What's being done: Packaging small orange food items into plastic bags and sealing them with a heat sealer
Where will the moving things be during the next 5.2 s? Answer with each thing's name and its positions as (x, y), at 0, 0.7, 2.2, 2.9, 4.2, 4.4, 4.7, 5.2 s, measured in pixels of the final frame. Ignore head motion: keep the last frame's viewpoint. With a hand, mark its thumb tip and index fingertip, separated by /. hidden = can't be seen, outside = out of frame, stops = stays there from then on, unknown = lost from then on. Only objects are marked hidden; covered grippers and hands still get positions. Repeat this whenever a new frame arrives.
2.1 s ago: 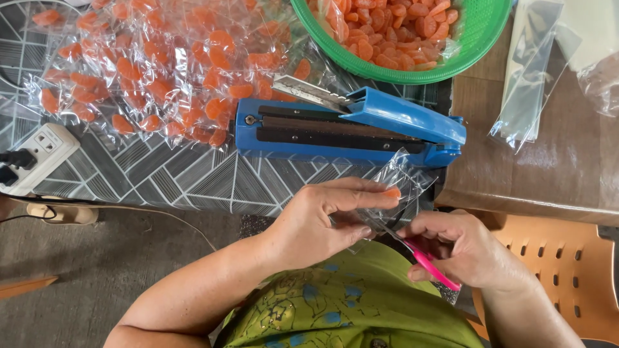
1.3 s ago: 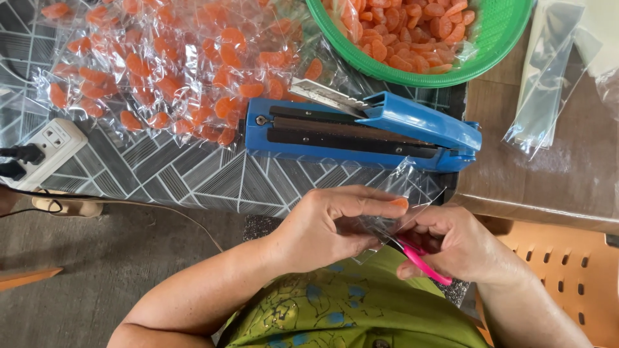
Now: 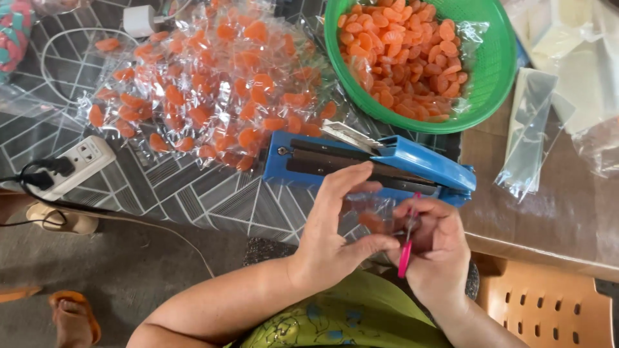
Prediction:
pink-handled scissors: (408, 242) (422, 280) (578, 237) (568, 187) stops
wrapped orange candy packet: (371, 218) (392, 219) (254, 87) hidden hidden hidden hidden hidden
long clear plastic sleeve: hidden hidden hidden (528, 131) (434, 249) (426, 283) (421, 231) (416, 220)
left hand: (396, 250)/(372, 176) (375, 257)/(408, 223) (269, 120)/(272, 81) (322, 188)/(324, 174) (423, 246)/(435, 240) (412, 246)/(427, 234) (410, 228)/(419, 216) (371, 206)/(365, 181)
right hand: (383, 246)/(413, 209) (415, 315)/(402, 276) (565, 236)/(558, 229) (503, 194)/(515, 174) outside unknown

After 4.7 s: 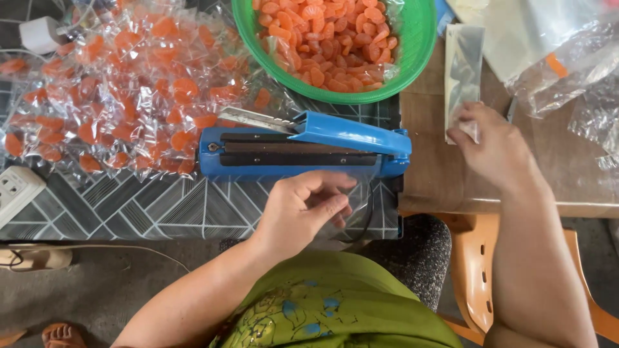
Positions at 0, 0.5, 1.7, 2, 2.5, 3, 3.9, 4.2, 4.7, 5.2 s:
long clear plastic sleeve: (356, 201) (342, 191) (295, 218) (278, 211) (301, 216) (309, 223) (313, 212) (307, 209) (324, 221) (297, 213)
orange candy slice: hidden hidden hidden (333, 49) (306, 198) (315, 200) (308, 194) (299, 193) (305, 223) (294, 208)
left hand: (344, 201)/(353, 187) (278, 186)/(264, 161) (284, 209)/(283, 213) (267, 193)/(267, 192) (282, 206)/(294, 192) (296, 212)/(304, 192) (309, 205)/(314, 183) (299, 203)/(308, 184) (312, 235)/(305, 198) (301, 236)/(309, 226)
right hand: (456, 132)/(466, 105) (390, 201)/(387, 200) (332, 63)/(327, 62) (340, 49)/(342, 52) (332, 195)/(301, 188) (327, 194)/(321, 194) (321, 188)/(321, 188) (311, 193)/(310, 188) (346, 229)/(338, 216) (285, 211)/(292, 215)

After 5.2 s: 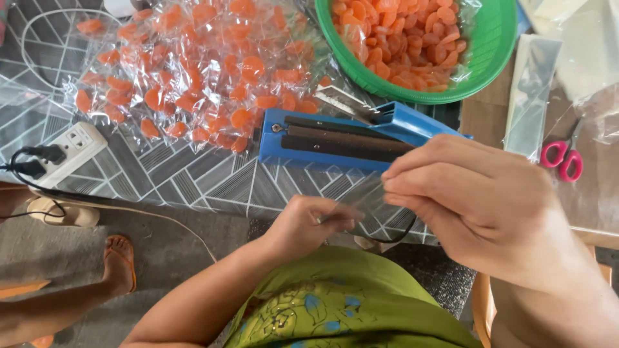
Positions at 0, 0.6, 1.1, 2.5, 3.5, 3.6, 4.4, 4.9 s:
long clear plastic sleeve: (369, 198) (350, 145) (352, 113) (360, 122) (360, 122) (359, 121) (365, 98) (367, 98)
orange candy slice: (353, 195) (340, 179) (348, 162) (360, 156) stops
left hand: (355, 223)/(363, 215) (352, 187)/(349, 178) (354, 171)/(357, 175) (366, 163)/(363, 180) (367, 174)/(369, 180) (366, 174)/(368, 178) (361, 165)/(367, 183) (352, 159)/(367, 175)
right hand: (390, 191)/(396, 195) (331, 226)/(338, 160) (398, 182)/(389, 139) (331, 86)/(352, 28) (335, 83)/(357, 28) (336, 83)/(360, 27) (431, 89)/(436, 64) (452, 116)/(441, 93)

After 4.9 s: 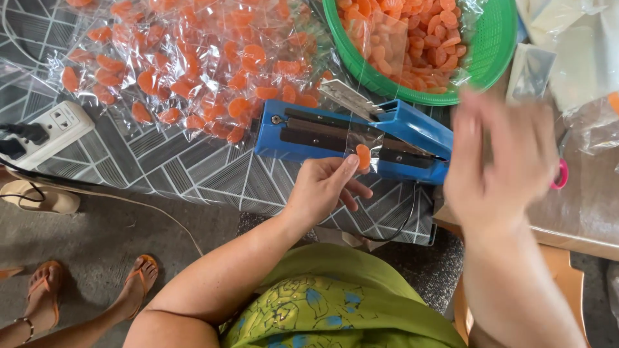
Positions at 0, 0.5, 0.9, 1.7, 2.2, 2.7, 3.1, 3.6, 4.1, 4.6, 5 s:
long clear plastic sleeve: (373, 97) (365, 132) (366, 130) (365, 131) (363, 130) (375, 97) (374, 94) (377, 95) (375, 108) (367, 129) (367, 130)
orange candy slice: (363, 157) (363, 158) (365, 157) (364, 156) (362, 156) (364, 159) (361, 162) (364, 158) (362, 168) stops
left hand: (356, 157)/(369, 174) (357, 154)/(367, 177) (368, 169)/(369, 182) (367, 170)/(370, 176) (359, 163)/(362, 180) (358, 165)/(364, 176) (356, 159)/(366, 174) (358, 155)/(366, 175) (355, 165)/(363, 182) (354, 168)/(365, 183) (362, 173)/(368, 181)
right hand: (465, 119)/(454, 94) (339, 84)/(355, 34) (336, 86)/(358, 27) (336, 87)/(354, 31) (341, 84)/(359, 29) (395, 181)/(387, 161) (381, 165)/(356, 135) (406, 170)/(381, 139) (470, 106)/(465, 81) (373, 74)/(401, 15) (355, 78)/(385, 24)

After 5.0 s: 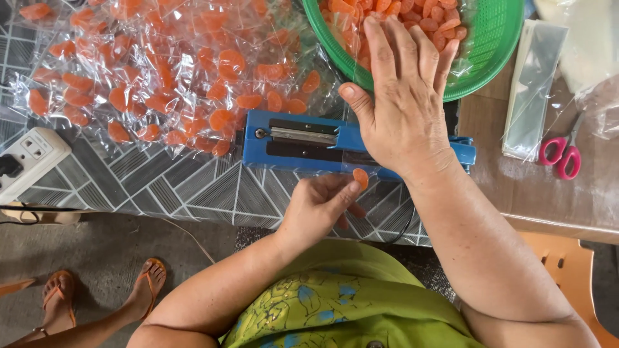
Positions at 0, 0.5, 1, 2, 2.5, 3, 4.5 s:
long clear plastic sleeve: (362, 135) (361, 135) (361, 134) (369, 112) (368, 109) (384, 109) (360, 187)
orange candy slice: (361, 179) (361, 178) (361, 177) (361, 179) hidden hidden (353, 204)
left hand: (358, 184)/(366, 188) (365, 191)/(368, 189) (364, 194)/(364, 191) (363, 191)/(364, 185) (363, 185)/(367, 192) (374, 172)/(363, 186) (374, 178)/(374, 175)
right hand: (343, 86)/(373, 20) (341, 85)/(369, 25) (344, 81)/(366, 25) (400, 182)/(383, 149) (369, 173)/(348, 140) (410, 185)/(395, 156) (452, 43)/(449, 28)

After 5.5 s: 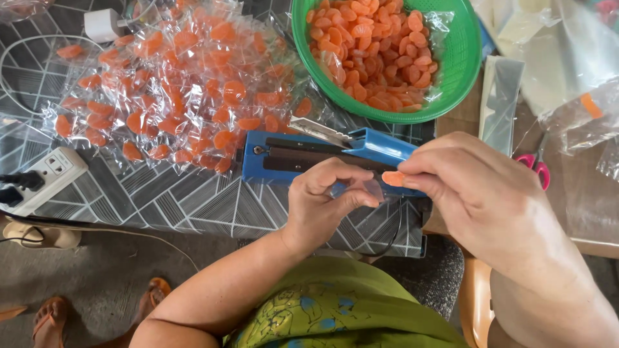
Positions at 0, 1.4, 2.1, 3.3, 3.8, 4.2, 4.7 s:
long clear plastic sleeve: (362, 191) (363, 200) (336, 173) (347, 172) stops
orange candy slice: hidden (341, 240) hidden (343, 218) stops
orange candy slice: (394, 179) (354, 216) hidden (347, 175) stops
left hand: (377, 200)/(368, 178) (358, 228)/(362, 212) (339, 194)/(339, 196) (347, 193)/(353, 194) (358, 188)/(358, 204) (354, 186)/(361, 196) (358, 186)/(362, 202)
right hand: (409, 176)/(406, 171) (397, 195)/(386, 186) (324, 232)/(332, 168) (330, 111)/(347, 62) (329, 109)/(346, 65) (329, 110)/(346, 68) (330, 108)/(349, 71)

